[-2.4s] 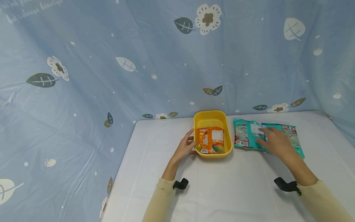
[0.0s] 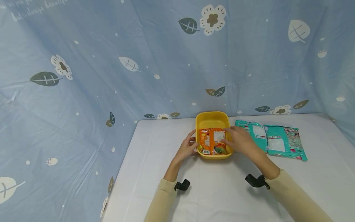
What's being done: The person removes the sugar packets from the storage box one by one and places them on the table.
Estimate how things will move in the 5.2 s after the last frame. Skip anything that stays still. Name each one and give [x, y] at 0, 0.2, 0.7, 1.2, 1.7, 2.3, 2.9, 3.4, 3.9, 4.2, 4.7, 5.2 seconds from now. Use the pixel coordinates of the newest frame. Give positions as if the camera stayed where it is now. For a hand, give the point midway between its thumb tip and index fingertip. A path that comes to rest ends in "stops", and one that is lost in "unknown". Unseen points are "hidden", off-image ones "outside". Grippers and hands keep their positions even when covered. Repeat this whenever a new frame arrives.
right hand: [223, 136] [221, 136] [215, 138] [211, 140] [211, 142] [212, 140] [213, 140] [213, 137] [212, 134] [210, 134] stops

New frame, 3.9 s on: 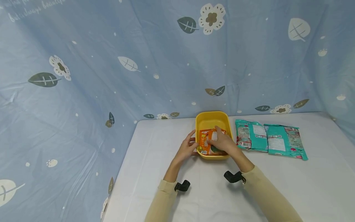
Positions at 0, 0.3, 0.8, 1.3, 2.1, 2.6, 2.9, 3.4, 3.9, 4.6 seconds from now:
orange candy packet: [212, 142] [212, 141] [211, 140] [212, 139] [212, 139] [213, 138] [215, 138] [217, 137] [220, 136] [226, 136]
right hand: [212, 134] [210, 133] [209, 135] [210, 136] [209, 136] [210, 136] [211, 136] [213, 135] [217, 134] [223, 134]

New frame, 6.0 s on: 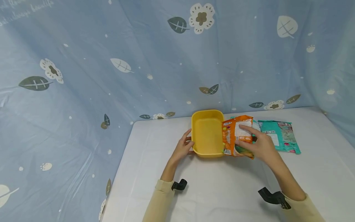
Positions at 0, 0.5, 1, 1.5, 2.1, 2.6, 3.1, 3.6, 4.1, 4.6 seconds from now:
orange candy packet: [237, 136] [246, 139] [251, 147] [249, 152] [248, 158] [249, 160] [249, 164] stops
right hand: [239, 134] [249, 137] [254, 144] [254, 149] [253, 155] [254, 157] [254, 160] [252, 162] stops

